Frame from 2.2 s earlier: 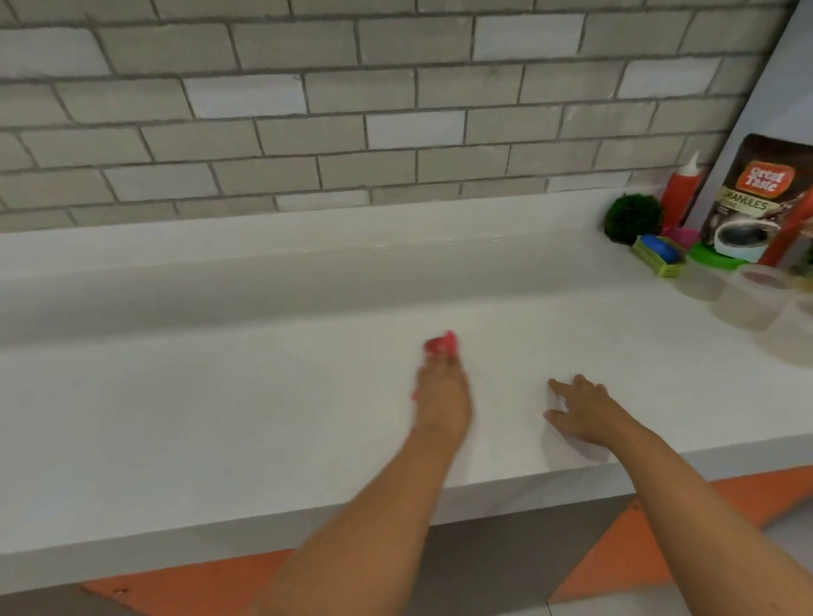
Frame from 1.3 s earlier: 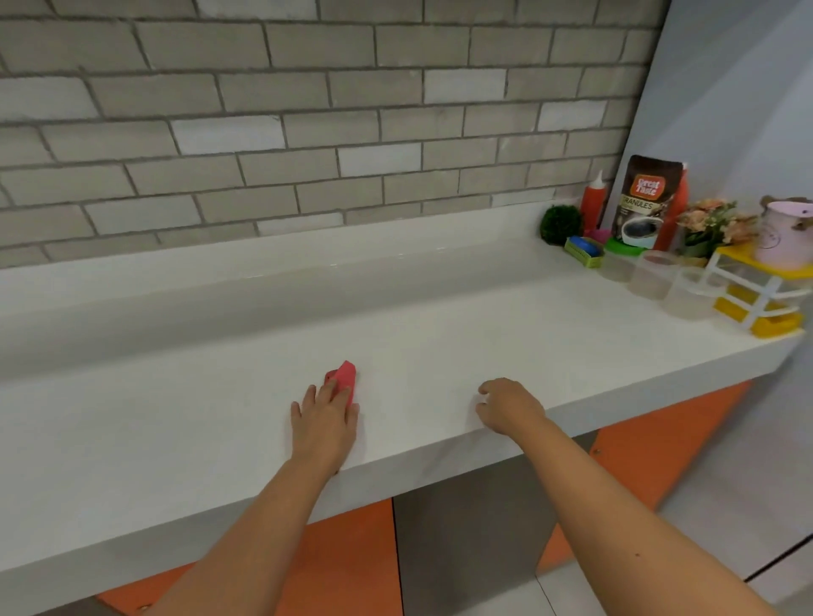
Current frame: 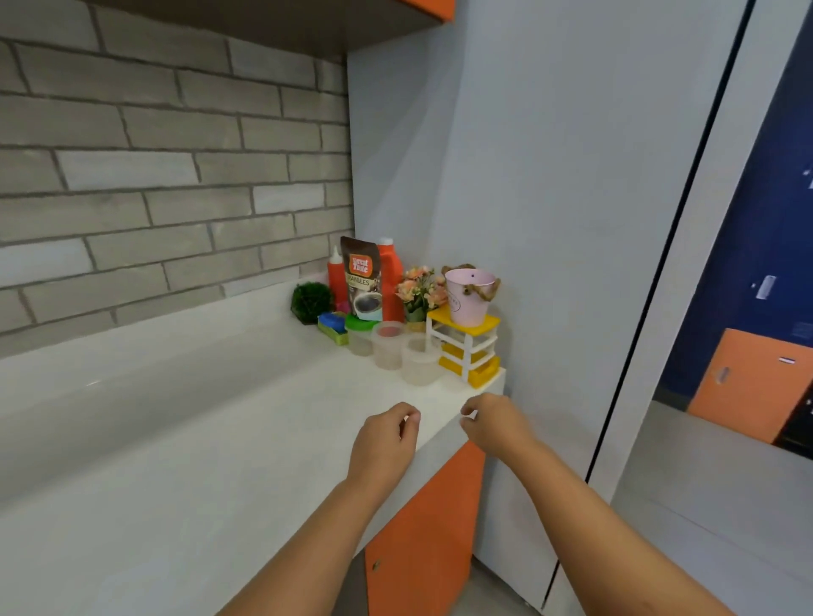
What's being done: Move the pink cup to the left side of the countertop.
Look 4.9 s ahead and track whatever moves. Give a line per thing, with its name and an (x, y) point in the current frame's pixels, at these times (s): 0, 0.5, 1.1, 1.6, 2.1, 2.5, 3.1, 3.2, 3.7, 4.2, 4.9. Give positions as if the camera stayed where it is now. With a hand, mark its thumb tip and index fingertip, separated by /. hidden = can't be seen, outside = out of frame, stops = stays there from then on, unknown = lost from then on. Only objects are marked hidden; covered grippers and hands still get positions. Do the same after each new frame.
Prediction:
pink cup with rope handles: (470, 296) (470, 296) (468, 296) (454, 292) (344, 335) (171, 396) outside outside outside outside outside
left hand: (414, 411)/(422, 415) (427, 308)/(433, 313) (441, 270)/(450, 278) (417, 274)/(429, 279) (296, 323)/(316, 328) (84, 387)/(120, 386) outside outside outside outside outside
right hand: (463, 412)/(463, 405) (486, 291)/(505, 296) (468, 284)/(480, 278) (461, 279)/(471, 270) (359, 314)/(360, 308) (179, 363)/(179, 369) outside outside outside outside outside

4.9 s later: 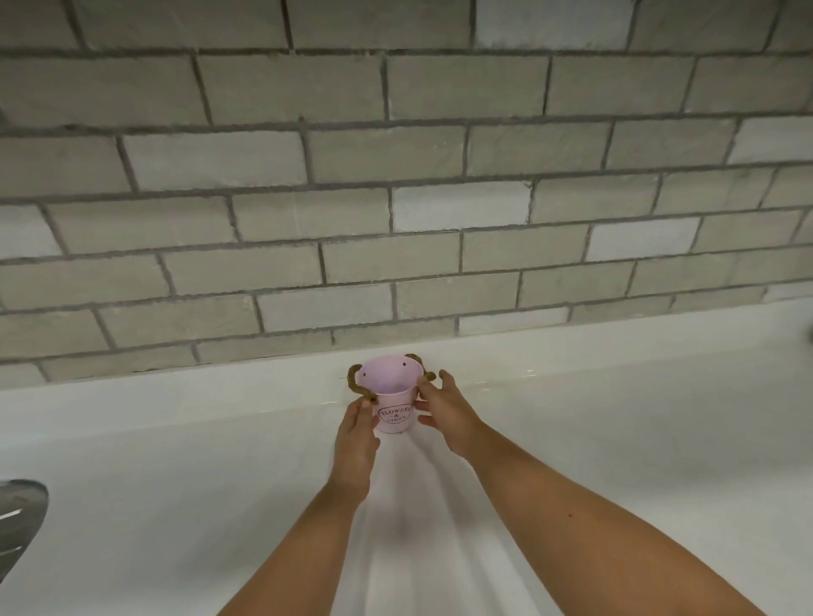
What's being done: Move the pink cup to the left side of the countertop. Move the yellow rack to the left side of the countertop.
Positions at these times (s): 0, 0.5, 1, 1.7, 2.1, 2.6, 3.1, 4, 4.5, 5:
left hand: (369, 398)/(378, 393) (380, 418)/(384, 414) (553, 438)/(563, 436) outside outside outside outside outside outside outside
right hand: (417, 376)/(437, 370) (454, 407)/(448, 404) (644, 463)/(627, 463) outside outside outside outside outside outside outside

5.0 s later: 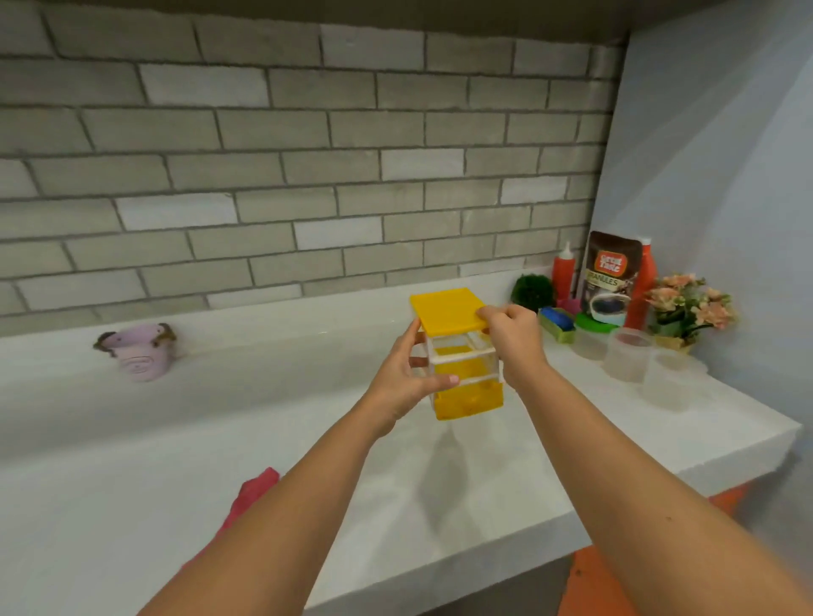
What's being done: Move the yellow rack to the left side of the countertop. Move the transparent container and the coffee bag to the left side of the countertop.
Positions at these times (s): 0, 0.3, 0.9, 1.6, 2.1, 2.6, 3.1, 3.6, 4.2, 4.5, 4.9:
yellow and white rack: (457, 353) (378, 351) (241, 368) (209, 341) (208, 336) (214, 338) stops
left hand: (461, 375)/(433, 314) (384, 394)/(340, 320) (237, 397)/(209, 339) (198, 354)/(181, 323) (194, 343)/(186, 321) (184, 335)/(172, 313) (261, 318)/(260, 295) (425, 321)/(423, 293) (553, 321)/(554, 297) (574, 311)/(578, 293) (587, 329)/(589, 330)
right hand: (480, 307)/(481, 322) (391, 305)/(395, 315) (253, 335)/(258, 343) (227, 320)/(228, 327) (223, 313)/(230, 322) (238, 303)/(246, 310) (301, 295)/(304, 303) (463, 305)/(458, 311) (599, 320)/(595, 321) (639, 312)/(632, 311) (653, 289)/(651, 285)

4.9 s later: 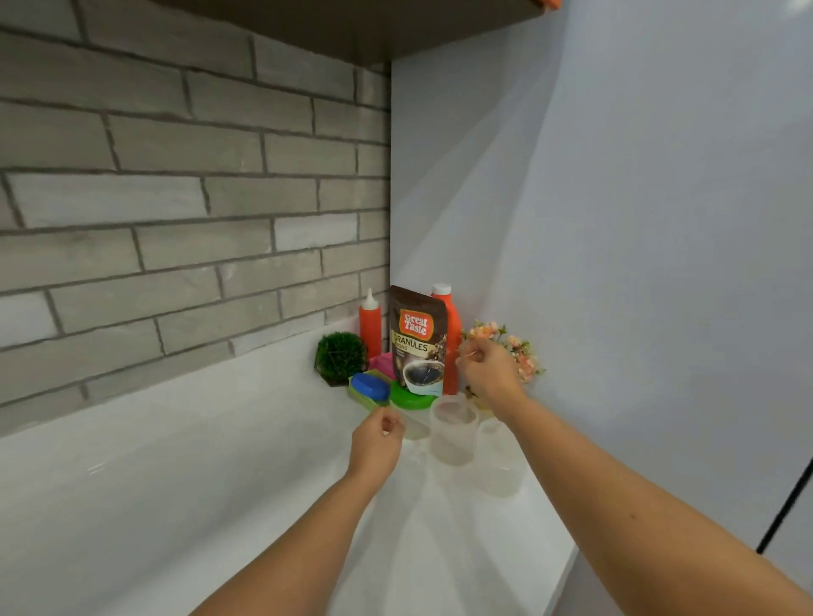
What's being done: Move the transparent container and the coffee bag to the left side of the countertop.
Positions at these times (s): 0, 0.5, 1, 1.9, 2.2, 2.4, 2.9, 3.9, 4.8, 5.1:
transparent three-cup container with green lid: (453, 431) (453, 431) (457, 428) (245, 469) (44, 534) outside outside outside outside outside
brown coffee bag: (418, 342) (421, 340) (422, 339) (246, 322) (83, 352) (14, 367) (28, 413) (43, 446) (55, 447) (55, 447)
left hand: (399, 422)/(402, 422) (416, 420)/(421, 426) (431, 419)/(433, 426) (206, 473)/(205, 475) outside outside outside outside outside (13, 493)/(22, 478)
right hand: (461, 358)/(458, 351) (439, 331)/(438, 336) (444, 326)/(443, 344) (278, 296)/(275, 311) (125, 320)/(122, 346) (53, 341)/(57, 367) (60, 389)/(67, 406) (81, 428)/(86, 434) (136, 410)/(142, 392) (211, 389)/(211, 378)

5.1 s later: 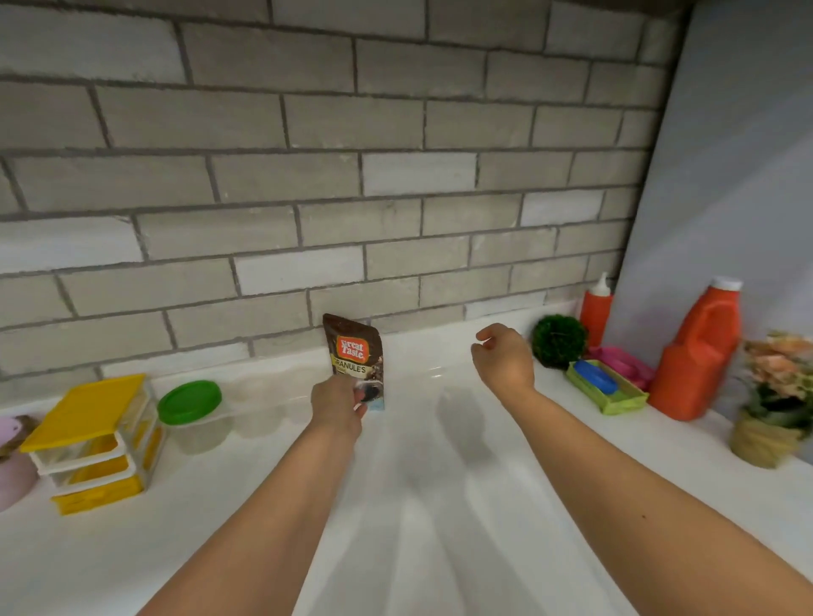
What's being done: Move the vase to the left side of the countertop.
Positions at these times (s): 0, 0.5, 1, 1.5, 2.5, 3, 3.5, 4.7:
vase of peach flowers: (777, 399) (777, 399) (777, 399) (779, 397) outside (710, 410) (416, 471) outside
left hand: (353, 389)/(358, 379) (563, 398)/(560, 387) (720, 435)/(716, 432) (759, 438)/(720, 415) (807, 448)/(797, 431) (703, 465)/(676, 444) (399, 544)/(386, 506) outside
right hand: (482, 345)/(479, 335) (690, 380)/(679, 370) outside (791, 453)/(790, 422) outside (733, 461)/(716, 431) (419, 541)/(419, 498) outside

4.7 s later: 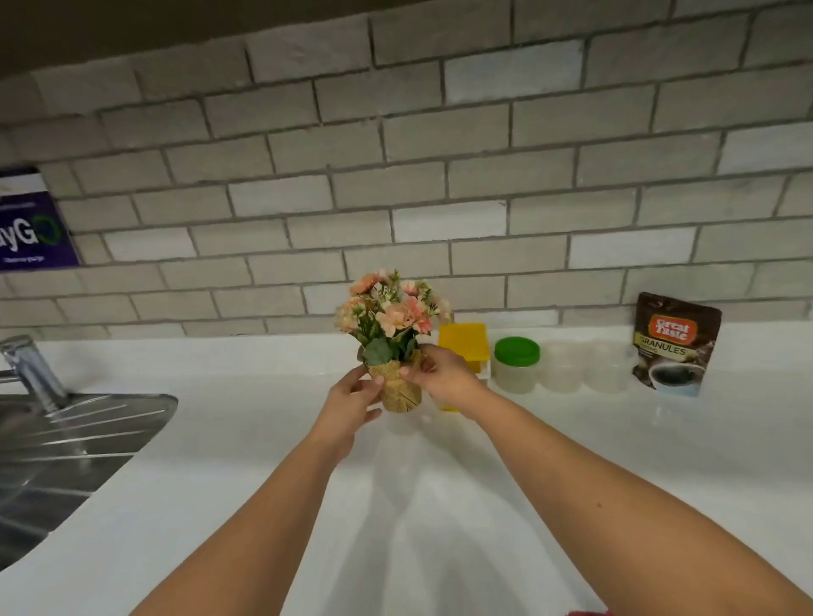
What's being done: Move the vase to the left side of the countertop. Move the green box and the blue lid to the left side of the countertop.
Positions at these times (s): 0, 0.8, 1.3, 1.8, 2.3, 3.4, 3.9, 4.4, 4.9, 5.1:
vase of peach flowers: (393, 339) (373, 311) (382, 325) (389, 333) (389, 333) hidden hidden hidden hidden hidden
left hand: (382, 377)/(378, 366) (367, 347)/(366, 333) (365, 354)/(367, 346) (366, 369)/(360, 365) (421, 387)/(414, 392) outside outside outside outside outside
right hand: (400, 367)/(406, 354) (371, 352)/(378, 337) (376, 371)/(393, 343) (395, 379)/(412, 347) (445, 394)/(452, 381) outside outside outside outside outside

